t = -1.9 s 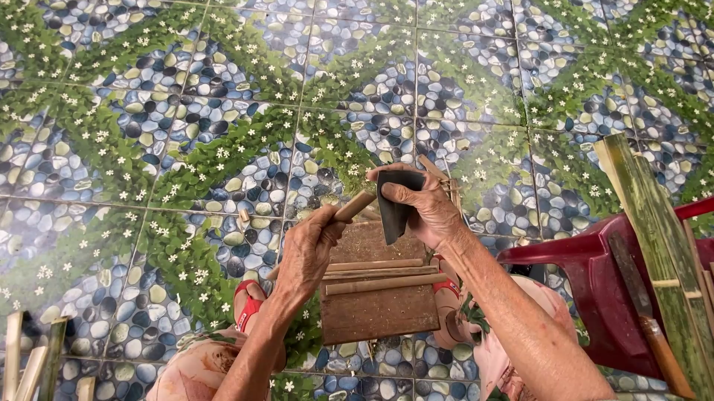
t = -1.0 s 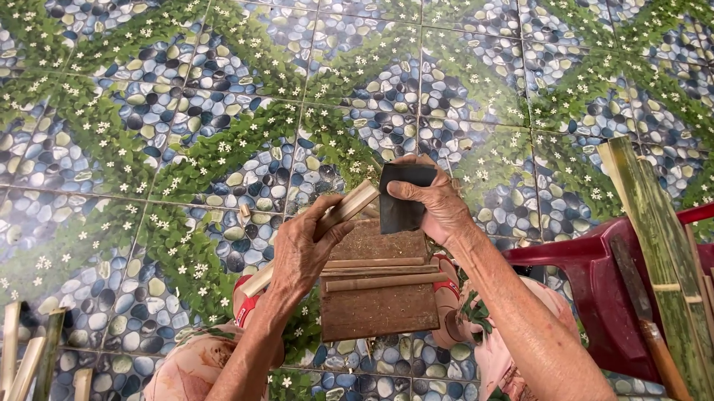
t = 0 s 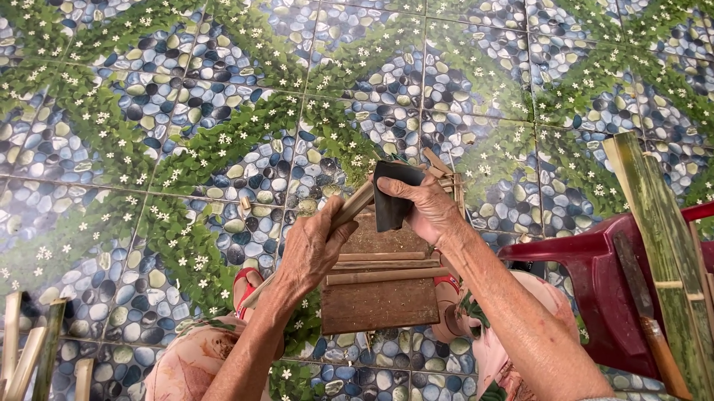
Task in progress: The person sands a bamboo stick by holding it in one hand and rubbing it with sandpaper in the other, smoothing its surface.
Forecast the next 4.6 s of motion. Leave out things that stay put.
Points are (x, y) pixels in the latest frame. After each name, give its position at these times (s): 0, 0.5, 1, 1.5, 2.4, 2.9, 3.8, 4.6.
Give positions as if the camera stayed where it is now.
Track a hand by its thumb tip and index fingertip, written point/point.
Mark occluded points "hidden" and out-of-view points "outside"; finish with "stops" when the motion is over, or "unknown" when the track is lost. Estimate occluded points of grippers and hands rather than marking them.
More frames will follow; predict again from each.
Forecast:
brown bamboo stick: (324, 232) (327, 232) (329, 233) (328, 231) (313, 229) (311, 225) (309, 237) (308, 231)
dark folded sandpaper: (394, 195) (391, 190) (390, 193) (387, 193) (359, 226) (338, 257) stops
left hand: (357, 221)/(346, 219) (361, 221)/(348, 212) (359, 220)/(349, 218) (359, 219)/(347, 206) (296, 179)/(311, 177) (255, 175)/(245, 151) (230, 172)/(235, 173) (231, 173)/(232, 164)
right hand: (377, 184)/(385, 171) (372, 177)/(377, 166) (377, 184)/(382, 173) (375, 185)/(381, 173) (335, 230)/(337, 216) (313, 254)/(314, 242) (313, 268)/(316, 264) (316, 262)/(318, 261)

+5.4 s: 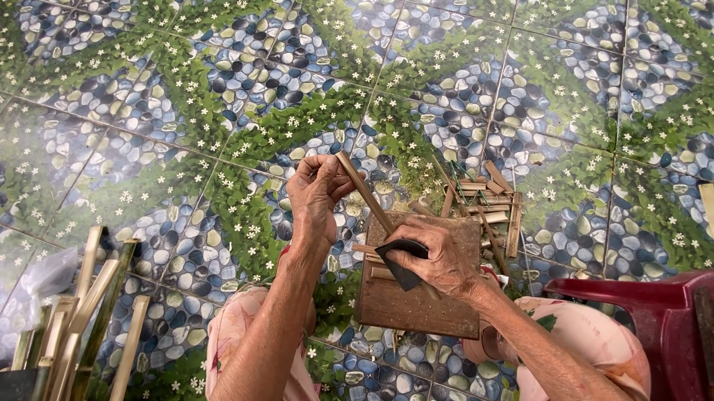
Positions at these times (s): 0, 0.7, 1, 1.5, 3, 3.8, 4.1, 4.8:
brown bamboo stick: (387, 225) (388, 222) (389, 222) (375, 226) (396, 230) (406, 237) (409, 236) (401, 225)
dark folded sandpaper: (402, 261) (399, 258) (397, 261) (392, 258) (473, 201) (466, 201) (478, 196) (493, 190)
left hand: (329, 158)/(329, 163) (345, 159)/(344, 159) (368, 171)/(365, 168) (356, 169)/(368, 166) (420, 211)/(422, 220) (440, 221)/(432, 212) (444, 233)/(434, 211) (419, 210)/(422, 216)
right hand: (385, 250)/(385, 254) (386, 248)/(385, 249) (385, 250)/(384, 247) (383, 255)/(383, 250) (464, 183)/(473, 174) (452, 181)/(460, 178) (470, 176)/(476, 170) (489, 172)/(497, 168)

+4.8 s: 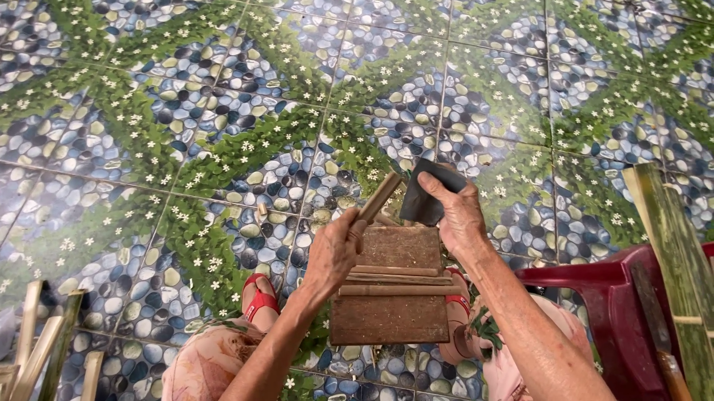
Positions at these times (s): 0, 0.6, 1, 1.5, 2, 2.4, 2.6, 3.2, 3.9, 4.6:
brown bamboo stick: (349, 236) (363, 241) (376, 262) (374, 267) (383, 272) (383, 267) (378, 268) (357, 242) stops
dark folded sandpaper: (428, 192) (420, 199) (416, 196) (409, 196) (420, 191) (424, 192) (430, 186) (432, 192) (421, 192) (413, 195)
left hand: (364, 219)/(368, 225) (383, 229)/(379, 237) (395, 239)/(393, 237) (391, 234)/(396, 238) (404, 234)/(407, 240) (406, 241)/(407, 246) (399, 233)/(406, 245) (388, 235)/(380, 223) (381, 232)/(375, 227) (380, 233)/(376, 223)
right hand: (422, 176)/(429, 171) (406, 181)/(411, 174) (403, 179)/(401, 174) (404, 179)/(402, 172) (417, 172)/(418, 170) (414, 170)/(418, 168) (422, 167)/(424, 164) (418, 174)/(423, 171) (406, 182)/(402, 173) (399, 184)/(398, 174)

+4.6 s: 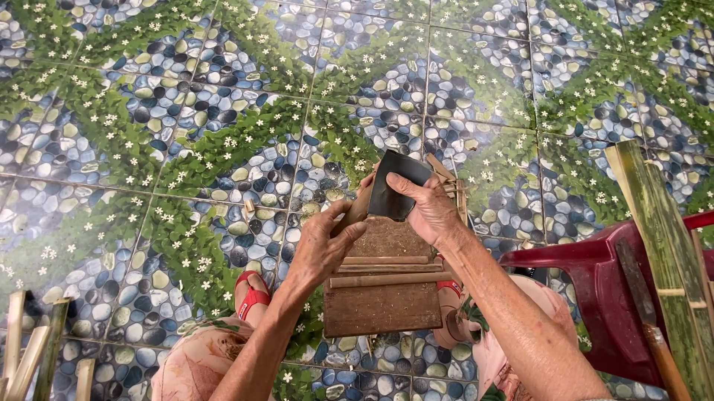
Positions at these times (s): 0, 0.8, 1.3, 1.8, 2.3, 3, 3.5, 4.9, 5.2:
brown bamboo stick: (337, 232) (336, 231) (335, 245) (310, 233) (301, 230) (301, 250) (297, 250) (304, 237) (310, 237)
dark folded sandpaper: (396, 185) (395, 182) (417, 170) (373, 224) (331, 289) (324, 304) (332, 316) (334, 292) (339, 291)
left hand: (364, 225)/(360, 215) (365, 224)/(356, 217) (373, 230)/(365, 215) (307, 188)/(316, 190) (278, 182)/(291, 172) (266, 176)/(290, 191) (242, 171)/(282, 180) (262, 176)/(292, 171) (276, 176)/(307, 177)
right hand: (382, 174)/(380, 164) (384, 173)/(376, 161) (415, 155)/(412, 145) (357, 222)/(352, 210) (323, 289)/(325, 287) (311, 306)/(309, 307) (317, 320)/(313, 315) (322, 291)/(325, 291) (329, 290)/(331, 291)

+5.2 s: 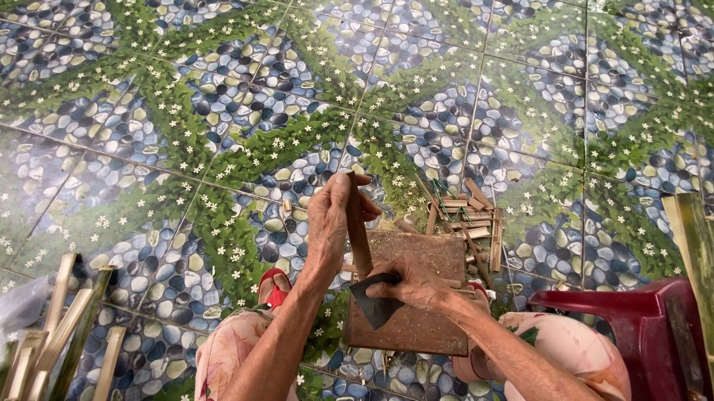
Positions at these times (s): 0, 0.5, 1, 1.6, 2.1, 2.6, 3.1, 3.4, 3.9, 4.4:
brown bamboo stick: (358, 239) (370, 247) (383, 251) (378, 251) (372, 263) (377, 260) (382, 254) (371, 243) (392, 253) (399, 263)
dark folded sandpaper: (376, 297) (461, 203) (457, 218) (453, 216) (451, 210) (446, 213) (469, 203) (466, 208) (458, 208) (454, 208)
left hand: (340, 178)/(365, 183) (393, 215)/(400, 219) (414, 239)/(407, 249) (415, 241)/(401, 234) (422, 242)/(409, 248) (418, 237)/(409, 247) (417, 234)/(410, 239) (393, 207)/(397, 221) (416, 227)/(419, 244) (425, 229)/(423, 243)
right hand: (367, 295)/(369, 296) (454, 194)/(456, 186) (440, 209)/(446, 201) (432, 206)/(443, 202) (433, 195)/(442, 194) (424, 202)/(436, 193) (461, 182)/(467, 181) (455, 192)/(464, 189) (443, 194)/(455, 187) (441, 191)/(454, 191)

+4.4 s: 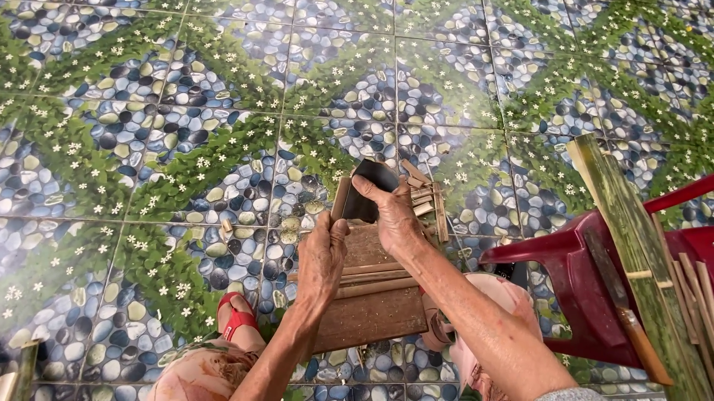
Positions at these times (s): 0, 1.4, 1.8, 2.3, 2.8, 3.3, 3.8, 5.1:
left hand: (343, 218)/(347, 232) (345, 220)/(351, 235) (353, 222)/(359, 239) (342, 226)/(346, 244) (344, 224)/(345, 246) (340, 224)/(341, 245) (335, 225)/(340, 245) (353, 238)/(342, 241)
right hand: (352, 176)/(365, 174) (347, 178)/(359, 175) (369, 169)/(374, 167) (358, 181)/(364, 175) (361, 185)/(363, 179) (353, 186)/(357, 176) stops

